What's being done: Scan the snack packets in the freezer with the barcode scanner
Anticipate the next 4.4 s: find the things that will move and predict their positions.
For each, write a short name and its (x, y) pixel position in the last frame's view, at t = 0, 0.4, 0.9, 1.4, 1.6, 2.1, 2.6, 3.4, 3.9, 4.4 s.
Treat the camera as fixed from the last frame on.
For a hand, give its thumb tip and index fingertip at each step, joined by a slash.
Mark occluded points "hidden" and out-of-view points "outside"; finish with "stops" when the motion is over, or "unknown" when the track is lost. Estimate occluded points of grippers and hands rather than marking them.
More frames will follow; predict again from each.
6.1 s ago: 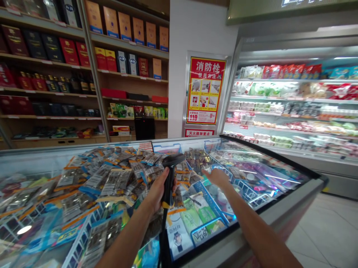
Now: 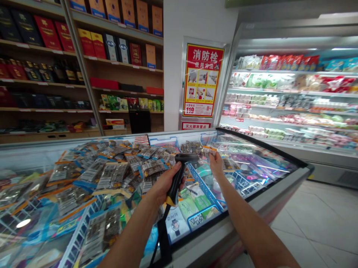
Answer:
black and yellow barcode scanner: (180, 173) (176, 173) (177, 176) (177, 178) (176, 175) (163, 165) (161, 161) (166, 166) (165, 166) (159, 164)
orange-edged snack packet: (208, 156) (207, 155) (205, 158) (203, 158) (204, 158) (217, 165) hidden hidden hidden hidden
orange-edged snack packet: hidden hidden hidden hidden hidden hidden (196, 156) (199, 154) (199, 155) (204, 159)
left hand: (180, 164)/(185, 173) (177, 163)/(180, 174) (182, 172)/(179, 185) (182, 174)/(180, 186) (180, 172)/(178, 183) (166, 159)/(166, 167) (163, 154)/(166, 165) (167, 160)/(169, 171) (168, 162)/(168, 171) (161, 159)/(162, 168)
right hand: (210, 154)/(209, 154) (210, 154)/(208, 153) (208, 156)/(206, 153) (206, 157)/(203, 153) (209, 156)/(206, 152) (193, 162)/(200, 170) (195, 160)/(198, 157) (200, 156)/(201, 153) (201, 156)/(201, 152) (203, 160)/(205, 159)

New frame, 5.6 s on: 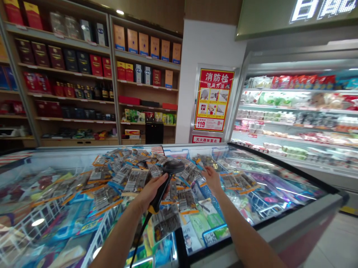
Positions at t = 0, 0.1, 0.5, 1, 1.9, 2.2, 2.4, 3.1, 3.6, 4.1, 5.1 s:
blue-edged snack packet: (191, 174) (190, 176) (209, 166) (205, 166) (227, 174) (228, 177) (231, 181) hidden hidden hidden hidden
orange-edged snack packet: hidden hidden hidden hidden hidden hidden hidden (197, 166) (200, 168) (201, 168) (230, 178)
left hand: (169, 174)/(171, 182) (169, 174)/(170, 183) (167, 173)/(170, 183) (171, 173)/(174, 183) (166, 172)/(168, 182) (163, 172)/(164, 182) (162, 172)/(163, 180) (165, 172)/(165, 181) (171, 176)/(171, 185) (170, 178)/(170, 187) (164, 173)/(165, 181)
right hand: (201, 172)/(200, 169) (197, 172)/(195, 166) (214, 165)/(214, 162) (208, 168)/(209, 164) (231, 175)/(230, 172) (227, 172)/(228, 169) (203, 171)/(204, 174) (198, 170)/(198, 169) (204, 171)/(203, 169) (205, 169)/(204, 167) (231, 174)/(232, 171)

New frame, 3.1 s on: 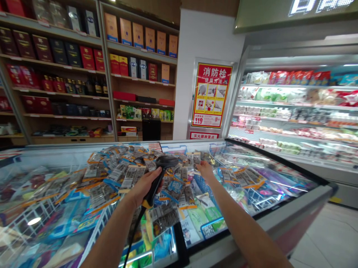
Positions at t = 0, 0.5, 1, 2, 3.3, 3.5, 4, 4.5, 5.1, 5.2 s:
black and yellow barcode scanner: (160, 174) (166, 176) (166, 177) (160, 175) (155, 175) (159, 176) (163, 177) (166, 179) (164, 180) (163, 179)
orange-edged snack packet: (195, 162) (198, 163) (198, 163) (227, 173) hidden hidden hidden hidden hidden hidden
blue-edged snack packet: hidden (176, 188) (176, 188) (176, 188) (190, 169) (194, 166) (199, 164) (198, 167) (199, 168) (200, 168)
left hand: (162, 168)/(162, 177) (169, 172)/(169, 181) (168, 174)/(167, 182) (162, 169)/(162, 177) (158, 168)/(159, 177) (161, 169)/(161, 179) (165, 172)/(168, 180) (168, 176)/(169, 185) (167, 177)/(165, 186) (166, 176)/(164, 186)
right hand: (196, 165)/(196, 165) (201, 166)/(201, 164) (203, 165)/(201, 163) (228, 169)/(229, 166) (190, 172)/(188, 167) (195, 168)/(192, 165) (200, 167)/(197, 166) (201, 167)/(198, 166) (205, 167)/(200, 168) (206, 167)/(202, 168)

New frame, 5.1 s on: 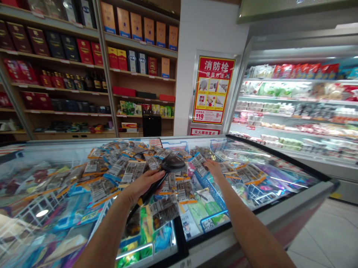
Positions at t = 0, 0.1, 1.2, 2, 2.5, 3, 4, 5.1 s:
black and yellow barcode scanner: (163, 175) (163, 174) (158, 161) (161, 168) (166, 170) (167, 174) (155, 169) (157, 168)
orange-edged snack packet: (185, 191) (185, 191) (184, 192) (194, 161) (196, 161) (195, 164) hidden hidden
orange-edged snack packet: (164, 211) (164, 211) (164, 211) (164, 211) (164, 211) (164, 211) (164, 211) (186, 188)
left hand: (167, 172)/(164, 182) (165, 171)/(163, 181) (159, 156)/(161, 167) (163, 162)/(164, 171) (167, 167)/(167, 176) (169, 171)/(170, 180) (156, 163)/(157, 173) (159, 165)/(159, 175)
right hand: (205, 163)/(201, 163) (206, 162)/(202, 163) (184, 188)/(191, 185) (199, 158)/(198, 157) stops

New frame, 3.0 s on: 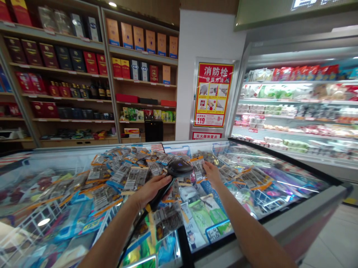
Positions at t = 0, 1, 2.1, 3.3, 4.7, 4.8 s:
black and yellow barcode scanner: (169, 180) (157, 175) (160, 174) (166, 176) (167, 177) (169, 178)
orange-edged snack packet: (171, 190) (171, 190) (171, 190) (194, 172) (208, 169) (207, 167)
orange-edged snack packet: (167, 219) (167, 219) (190, 195) hidden (188, 196) (188, 196)
left hand: (172, 177)/(173, 186) (158, 170)/(159, 179) (162, 171)/(162, 182) (169, 173)/(170, 185) stops

